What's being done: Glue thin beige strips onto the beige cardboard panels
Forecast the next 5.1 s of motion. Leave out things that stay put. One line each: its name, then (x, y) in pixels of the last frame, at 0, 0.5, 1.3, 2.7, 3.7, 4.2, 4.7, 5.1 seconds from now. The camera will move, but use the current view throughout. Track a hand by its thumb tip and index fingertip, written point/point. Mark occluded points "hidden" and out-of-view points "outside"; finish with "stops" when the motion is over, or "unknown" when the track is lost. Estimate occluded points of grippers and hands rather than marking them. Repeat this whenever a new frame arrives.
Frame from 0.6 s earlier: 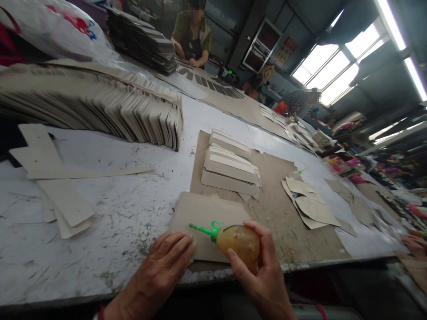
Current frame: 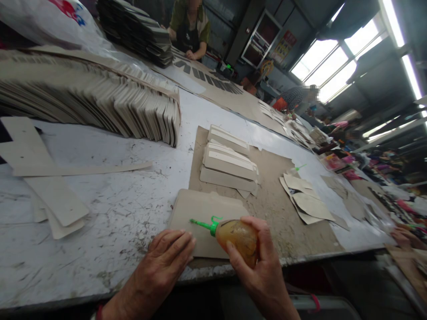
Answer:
glue squeeze bottle with green nozzle: (234, 237) (237, 238) (231, 240) (277, 245) (293, 259) (300, 267) (254, 234) (228, 225)
left hand: (186, 255)/(198, 245) (186, 255)/(198, 245) (185, 253)/(198, 244) (186, 256)/(198, 243) (213, 257)/(224, 245) (213, 257)/(225, 247) (219, 267)/(227, 255) (217, 265)/(225, 254)
right hand: (235, 243)/(243, 223) (237, 244)/(243, 224) (233, 247)/(236, 226) (284, 247)/(283, 235) (290, 260)/(297, 249) (301, 269)/(306, 258) (256, 236)/(263, 224) (228, 229)/(237, 214)

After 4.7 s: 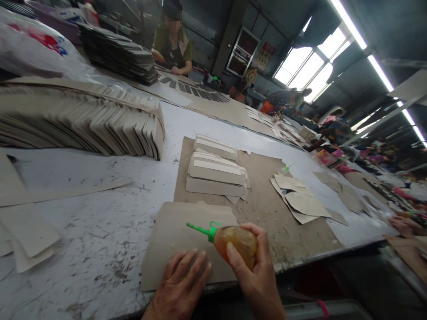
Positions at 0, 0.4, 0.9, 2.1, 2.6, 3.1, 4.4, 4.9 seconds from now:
glue squeeze bottle with green nozzle: (232, 243) (209, 237) (230, 243) (256, 249) (219, 247) (222, 234) (260, 226) (260, 226)
thin beige strip: (67, 193) (67, 193) (67, 193) (67, 193) (67, 193) (67, 193) (67, 193) (46, 181)
left hand: (202, 283)/(212, 268) (200, 282)/(210, 268) (198, 281)/(211, 267) (194, 279)/(211, 268) (202, 283)/(213, 266) (204, 286)/(213, 269) outside outside/(6, 205)
right hand: (234, 244)/(243, 231) (205, 241)/(215, 224) (227, 243)/(235, 229) (261, 252)/(269, 239) (217, 250)/(227, 233) (236, 226)/(222, 221) (262, 204)/(260, 189) (243, 262)/(239, 259)

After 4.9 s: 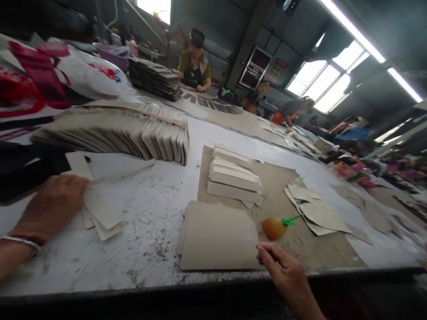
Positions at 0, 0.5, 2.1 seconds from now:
thin beige strip: (119, 175) (199, 255) (217, 269)
left hand: (81, 189)/(90, 191) (173, 253)/(179, 247) (213, 276)/(216, 274)
right hand: (262, 252)/(257, 252) (201, 276)/(202, 250) (231, 266)/(227, 274)

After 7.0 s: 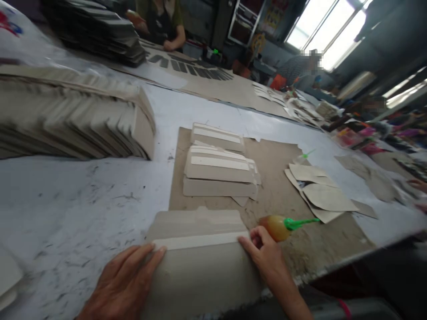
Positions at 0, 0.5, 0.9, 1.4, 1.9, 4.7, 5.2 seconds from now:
wider beige strip with holes: (8, 271) (8, 271) (8, 271) (8, 271) hidden outside (35, 264)
right hand: (241, 235)/(248, 242) (244, 248)/(246, 229) (206, 278)/(211, 244) (175, 292)/(189, 251) (175, 280)/(188, 244) unknown

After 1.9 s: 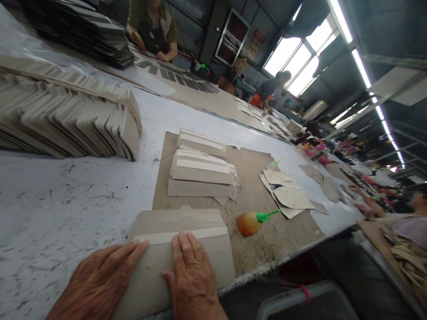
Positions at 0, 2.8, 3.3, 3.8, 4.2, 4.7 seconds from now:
wider beige strip with holes: hidden outside (3, 264) (107, 266) (167, 267) (169, 259)
left hand: (123, 276)/(142, 249) outside unknown

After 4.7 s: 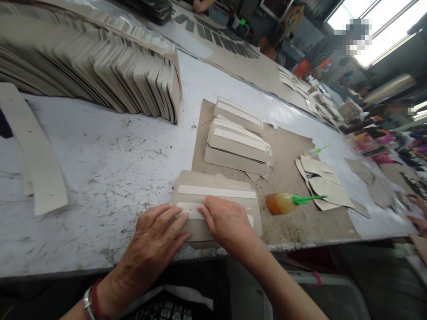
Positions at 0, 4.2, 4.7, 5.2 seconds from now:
beige cardboard panel: (215, 208) (215, 208) (215, 209) (219, 218)
wider beige strip with holes: (207, 212) (214, 208) (216, 208) (220, 213)
right hand: (201, 208)/(207, 213) (237, 190)/(248, 172) (264, 209)/(260, 211) (286, 215)/(279, 210)

